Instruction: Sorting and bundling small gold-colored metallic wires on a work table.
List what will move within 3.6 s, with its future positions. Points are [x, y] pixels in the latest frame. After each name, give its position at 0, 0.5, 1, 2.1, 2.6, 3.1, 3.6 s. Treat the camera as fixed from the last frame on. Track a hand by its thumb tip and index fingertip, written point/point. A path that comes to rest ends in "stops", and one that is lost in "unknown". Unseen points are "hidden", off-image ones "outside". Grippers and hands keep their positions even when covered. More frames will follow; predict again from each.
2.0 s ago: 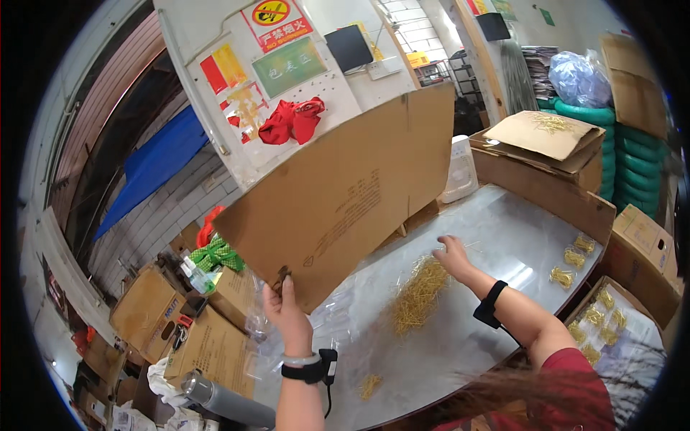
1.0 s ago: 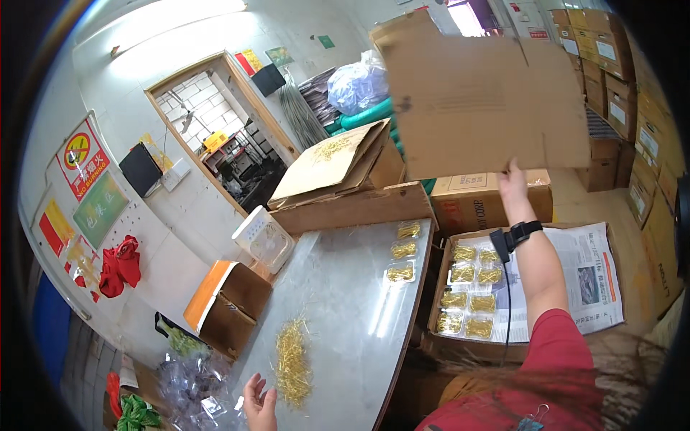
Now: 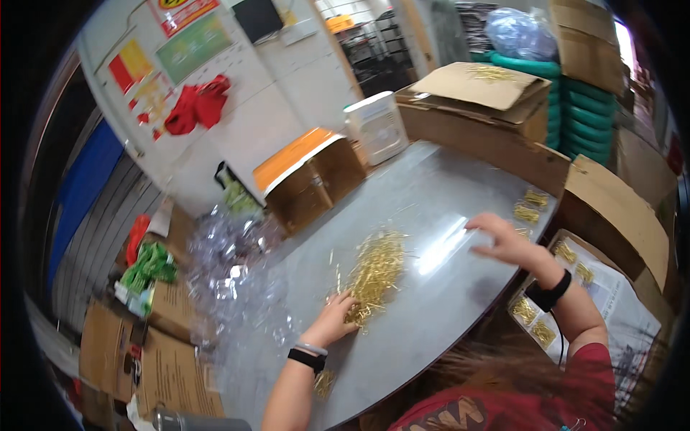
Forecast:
tangled bunch of gold wires: [375, 275] [347, 287] [316, 238] [314, 209] [329, 224] [326, 199] [344, 184]
left hand: [356, 326]/[357, 299] [352, 319]/[332, 293] [287, 266]/[282, 257] [280, 249]/[278, 243] [306, 257]/[308, 248] [294, 250]/[289, 235] [351, 245]/[335, 217]
right hand: [481, 247]/[472, 226] [365, 260]/[349, 251] [352, 227]/[337, 211] [350, 188]/[350, 171] [341, 202]/[333, 206] [340, 191]/[329, 192] [353, 174]/[355, 165]

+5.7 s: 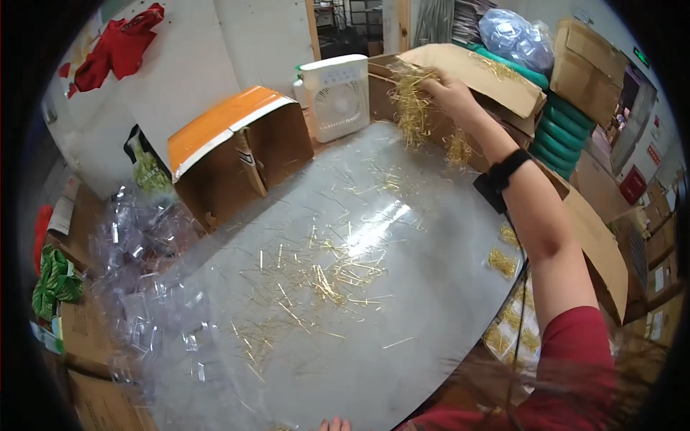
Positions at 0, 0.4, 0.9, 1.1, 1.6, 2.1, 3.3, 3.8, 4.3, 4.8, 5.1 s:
tangled bunch of gold wires: [412, 102] [383, 90] [390, 90] [389, 86] [403, 136] [413, 177] [409, 153] [311, 150] [255, 181] [239, 204] [235, 202]
left hand: outside/[343, 421] [364, 430]/[342, 418] [359, 429]/[341, 416] outside/[341, 411] [379, 199]/[377, 200] [360, 210]/[366, 207] [459, 348]/[472, 310] [452, 396]/[451, 364] [363, 421]/[332, 413] [363, 420]/[336, 414] [361, 421]/[337, 414]
right hand: [415, 79]/[413, 73] [387, 92]/[390, 89] [396, 77]/[397, 79] [404, 68]/[393, 73] [417, 115]/[400, 114] [419, 156]/[401, 153] [410, 155]/[399, 143] [325, 135]/[322, 131] [265, 172]/[261, 174] [247, 180]/[247, 182] [237, 197]/[242, 198]

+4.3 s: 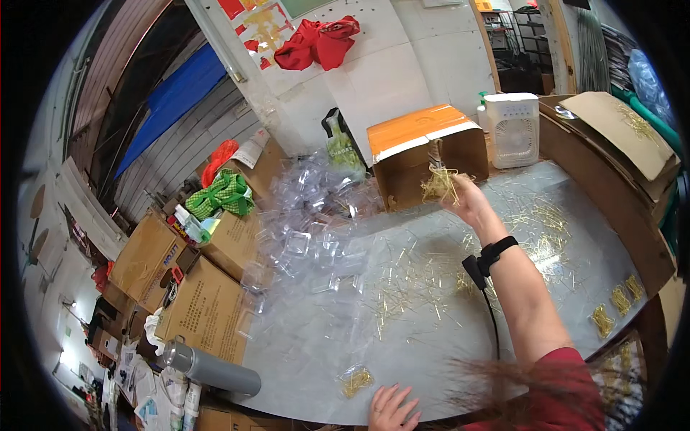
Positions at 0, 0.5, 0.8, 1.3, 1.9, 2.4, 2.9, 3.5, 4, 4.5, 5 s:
tangled bunch of gold wires: [439, 183] [421, 197] [418, 195] [431, 185] [452, 214] [434, 340] [432, 346] [422, 383] [431, 387] [440, 391] [428, 395]
left hand: [425, 408]/[410, 385] [426, 406]/[412, 388] [424, 407]/[412, 390] [424, 405]/[417, 393] [442, 400]/[430, 381] [440, 401]/[414, 372] [436, 403]/[409, 372] [424, 407]/[403, 365] [418, 405]/[428, 381] [430, 417]/[423, 380] [429, 413]/[424, 377]
right hand: [449, 178]/[445, 179] [433, 180]/[432, 182] [421, 191]/[424, 194] [444, 167]/[439, 169] [452, 199]/[450, 200] [441, 347]/[432, 335] [431, 371]/[432, 342] [445, 395]/[433, 382] [421, 409]/[429, 368] [449, 414]/[451, 369] [432, 405]/[433, 385]

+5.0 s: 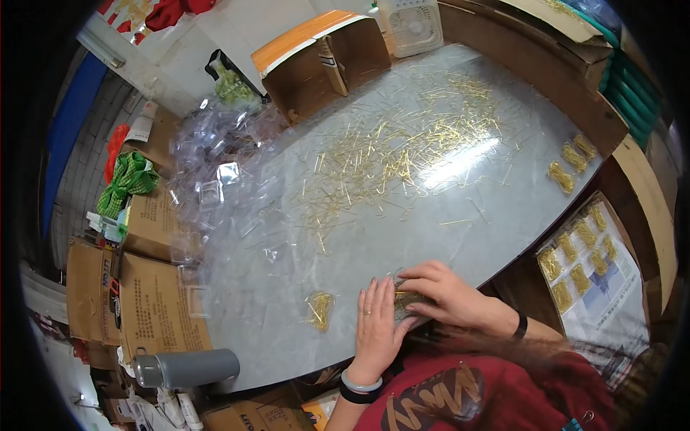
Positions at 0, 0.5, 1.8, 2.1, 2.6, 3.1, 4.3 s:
tangled bunch of gold wires: [404, 298] [409, 294] [384, 306] [391, 295] [405, 295] [406, 303] [389, 304]
left hand: [415, 319]/[391, 280] [403, 312]/[396, 281] [385, 321]/[374, 297] [388, 319]/[379, 296] [401, 309]/[392, 281] [396, 313]/[392, 286] [316, 323]/[325, 326]
right hand: [414, 308]/[404, 284] [428, 294]/[411, 281] [405, 317]/[388, 294] [407, 311]/[397, 287] [420, 304]/[405, 274] [414, 311]/[397, 285] [417, 305]/[395, 292]

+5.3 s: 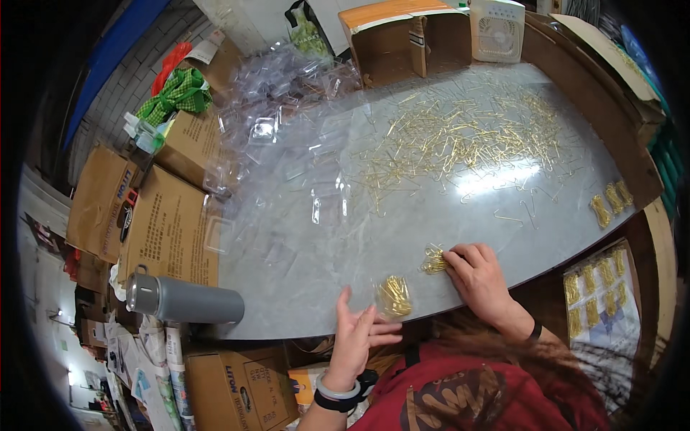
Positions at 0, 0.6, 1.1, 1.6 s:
tangled bunch of gold wires: [434, 260] [435, 260] [423, 307] [419, 332]
clear plastic tray of gold wires: [395, 296] [396, 313] [420, 330] [420, 336]
left hand: [373, 310]/[351, 290] [378, 328]/[372, 334] [406, 341]/[404, 345] [407, 346]/[410, 348]
right hand: [451, 270]/[447, 253] [451, 271]/[449, 254] [447, 314]/[434, 298] [443, 340]/[428, 326]

